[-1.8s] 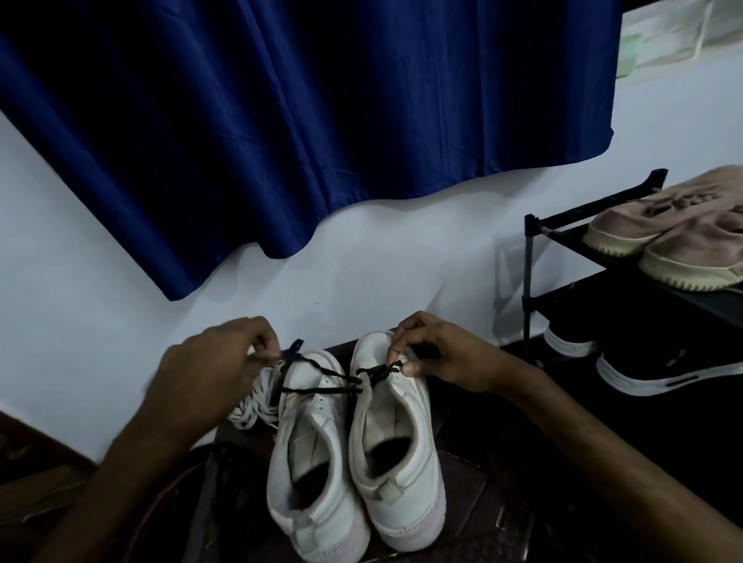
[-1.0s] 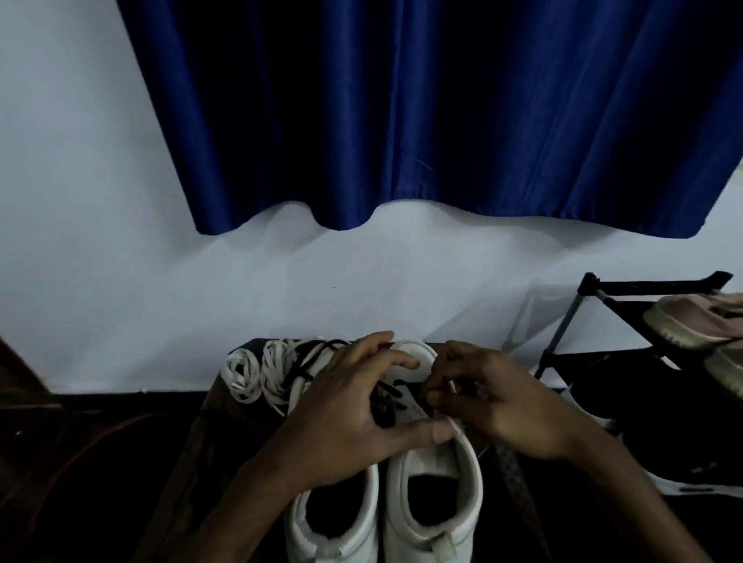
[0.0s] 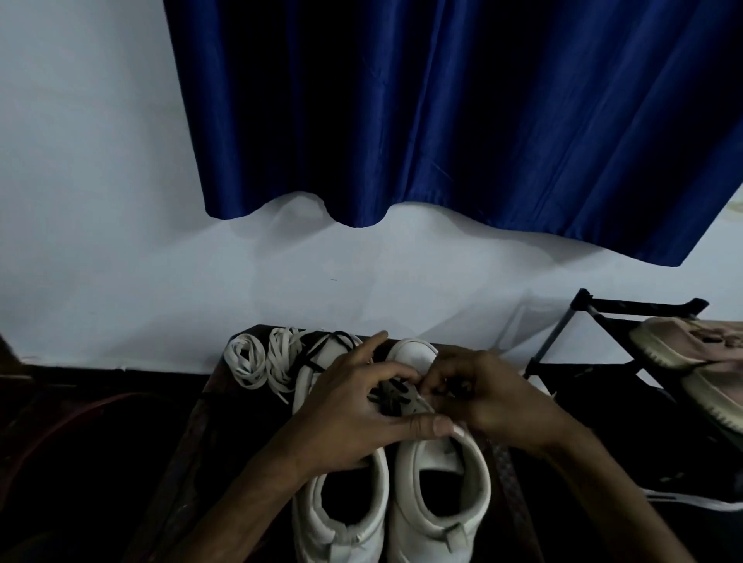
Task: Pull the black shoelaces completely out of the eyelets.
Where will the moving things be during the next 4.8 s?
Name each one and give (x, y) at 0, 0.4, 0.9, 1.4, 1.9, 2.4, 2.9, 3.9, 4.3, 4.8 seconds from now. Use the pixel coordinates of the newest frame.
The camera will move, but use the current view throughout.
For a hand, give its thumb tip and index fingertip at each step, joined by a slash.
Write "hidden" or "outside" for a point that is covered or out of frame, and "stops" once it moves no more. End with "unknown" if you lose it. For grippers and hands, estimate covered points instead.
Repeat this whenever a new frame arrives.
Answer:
black shoelace: (395, 392) (430, 386) (396, 393) (432, 383) (374, 378) (388, 355) (392, 361) (421, 340) (405, 348) (425, 353)
left hand: (453, 439)/(436, 378) (460, 442)/(426, 391) (463, 438)/(426, 384) (461, 435)/(425, 382) (350, 362)/(368, 354) (375, 321)/(397, 304) (396, 326)/(399, 323) (388, 153)/(422, 240) (402, 302)/(399, 304) (424, 332)/(438, 330)
right hand: (425, 405)/(422, 407) (460, 376)/(460, 382) (429, 388)/(417, 390) (450, 376)/(459, 388) (426, 389)/(413, 388) (421, 382)/(416, 384) (426, 386)/(417, 386) (434, 376)/(432, 386) (430, 387)/(425, 390) (435, 392)/(435, 400)

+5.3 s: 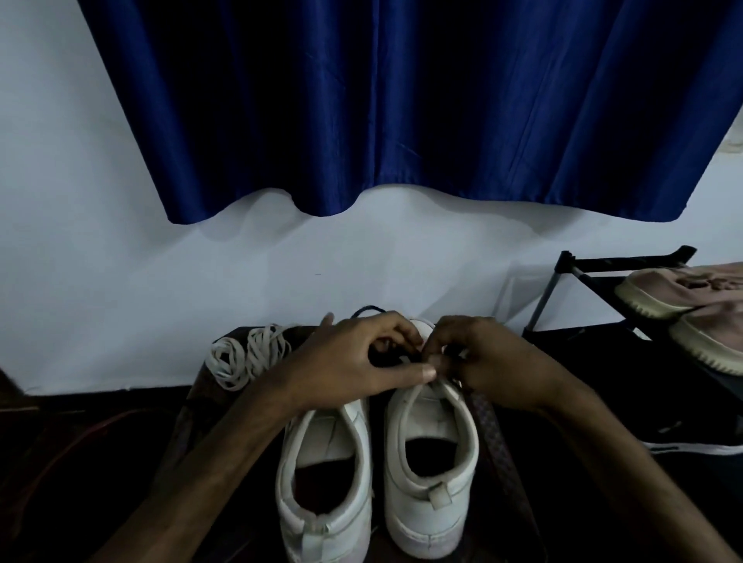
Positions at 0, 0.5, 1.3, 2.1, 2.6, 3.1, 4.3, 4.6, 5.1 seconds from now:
white sneaker: (428, 434) (425, 433) (422, 434) (428, 436) (422, 436) (427, 434) (432, 426) (457, 421) (452, 432)
black shoelace: (401, 352) (424, 366) (425, 363) (398, 365) (423, 364) (388, 368) (418, 354) (436, 350) (446, 348)
white sneaker: (325, 443) (325, 443) (325, 443) (325, 443) (325, 443) (325, 443) (305, 439) (306, 443) (307, 445)
left hand: (441, 372)/(429, 343) (434, 402)/(422, 357) (430, 410)/(417, 362) (418, 409)/(428, 351) (425, 415)/(407, 370) (421, 409)/(411, 359) (366, 363)/(342, 316) (386, 394)/(393, 307) (457, 415)/(429, 359)
right hand: (427, 365)/(423, 370) (445, 359)/(435, 356) (447, 341)/(436, 332) (431, 369)/(424, 372) (457, 355)/(454, 357) (418, 373)/(406, 374) (444, 348)/(447, 369) (475, 329)/(473, 355) (455, 330)/(463, 351)

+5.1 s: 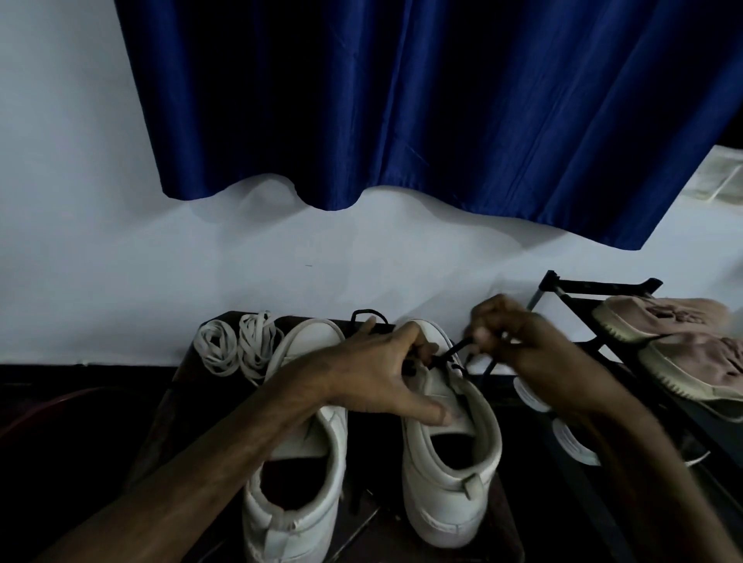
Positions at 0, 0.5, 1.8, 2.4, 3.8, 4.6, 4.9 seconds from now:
white sneaker: (447, 434) (448, 435) (427, 438) (422, 439) (399, 425) stops
black shoelace: (450, 352) (416, 358) (429, 363) (429, 362) (435, 363) (412, 355) (436, 367)
left hand: (456, 418)/(428, 361) (461, 419)/(436, 358) (441, 369)/(431, 359) (418, 365)/(424, 365) (423, 355)/(427, 353) (416, 327)/(427, 325) (424, 351)/(436, 342)
right hand: (459, 336)/(467, 356) (439, 367)/(428, 367) (437, 356)/(425, 353) (429, 359)/(417, 351) (427, 374)/(417, 348) (432, 369)/(417, 343) (433, 370)/(417, 341)

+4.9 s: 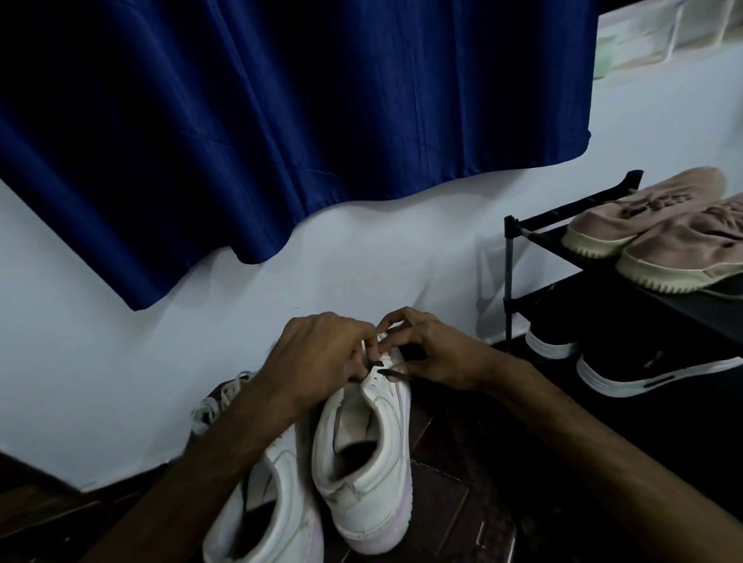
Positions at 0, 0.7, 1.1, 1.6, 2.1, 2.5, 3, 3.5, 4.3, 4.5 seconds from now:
white sneaker: (361, 439) (360, 440) (358, 438) (359, 436) (359, 437) (362, 437) (388, 453) (381, 430) (374, 448) (371, 447)
black shoelace: (383, 370) (379, 368) (342, 350) (361, 360) (376, 364) (276, 348) (329, 364) (347, 375) (307, 399) (347, 381)
left hand: (366, 360)/(377, 347) (367, 369)/(371, 354) (296, 318)/(298, 322) (356, 332)/(353, 332) (369, 360)/(373, 352) (260, 291)/(260, 298) (301, 351)/(307, 349) (342, 383)/(334, 386) (293, 356)/(300, 346) (340, 401)/(335, 372)
right hand: (378, 375)/(359, 353) (379, 375)/(361, 353) (382, 372)/(364, 355) (382, 372)/(364, 356) (389, 373)/(368, 356) (387, 376)/(371, 356) (393, 388)/(377, 374) (386, 364)/(375, 363) (346, 385)/(339, 389) (362, 368)/(353, 366)

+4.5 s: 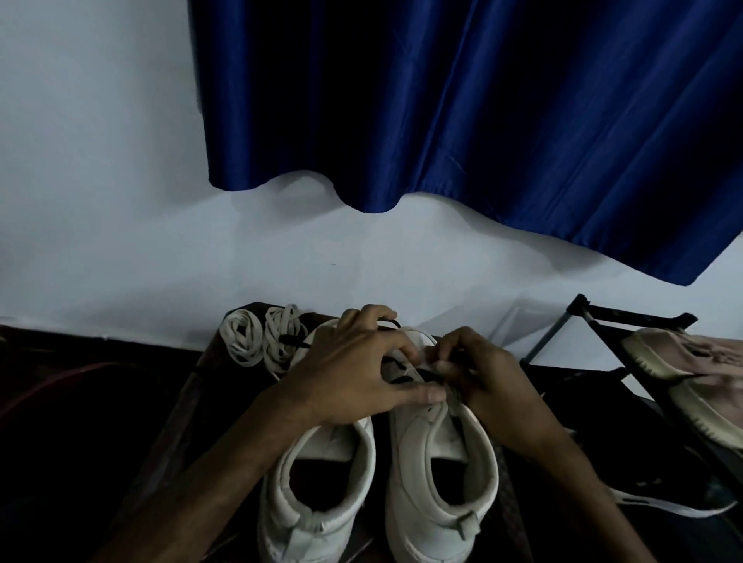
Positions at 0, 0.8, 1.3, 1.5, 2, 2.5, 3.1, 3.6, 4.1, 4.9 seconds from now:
black shoelace: (423, 374) (428, 370) (403, 376) (402, 376) (464, 363) (402, 378) (428, 373) (397, 374) (413, 361) (435, 374)
left hand: (448, 398)/(426, 362) (452, 407)/(417, 369) (456, 407)/(420, 361) (455, 402)/(419, 357) (456, 408)/(414, 365) (455, 407)/(416, 362) (452, 399)/(415, 362) (354, 265)/(359, 268) (463, 378)/(442, 336) (456, 409)/(414, 344)
right hand: (440, 369)/(440, 364) (453, 362)/(450, 360) (428, 384)/(420, 384) (422, 389)/(413, 379) (507, 349)/(509, 344) (426, 386)/(418, 375) (443, 367)/(438, 354) (422, 383)/(421, 380) (447, 370)/(440, 369) (460, 372)/(452, 362)

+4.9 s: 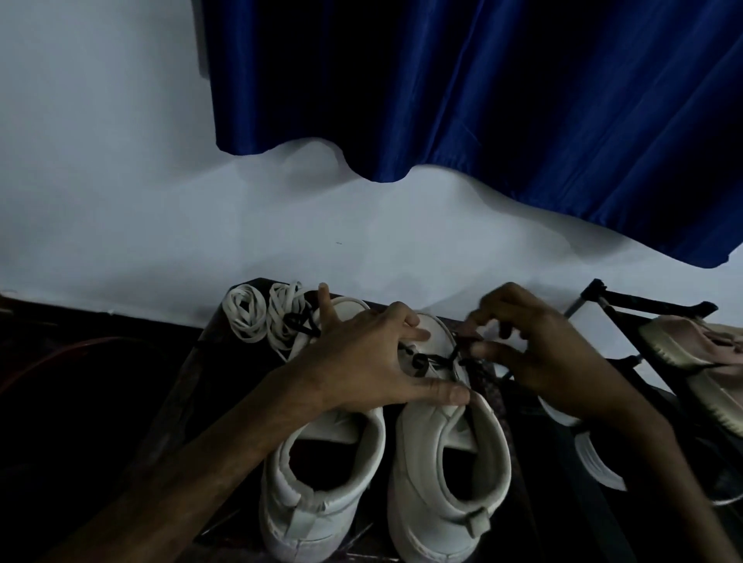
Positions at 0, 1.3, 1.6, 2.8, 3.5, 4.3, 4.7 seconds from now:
white sneaker: (447, 439) (448, 442) (447, 442) (447, 441) (444, 440) (426, 435) (424, 431)
black shoelace: (445, 355) (447, 359) (441, 360) (410, 355) (468, 363) (450, 356) (432, 341)
left hand: (467, 392)/(423, 324) (478, 394)/(419, 334) (478, 393)/(422, 329) (471, 392)/(435, 344) (455, 402)/(415, 354) (451, 357)/(447, 355) (414, 316)/(419, 325)
right hand: (471, 354)/(463, 343) (479, 345)/(478, 344) (450, 356)/(443, 342) (432, 371)/(428, 364) (475, 324)/(476, 327) (460, 363)/(447, 346) (463, 370)/(452, 343)

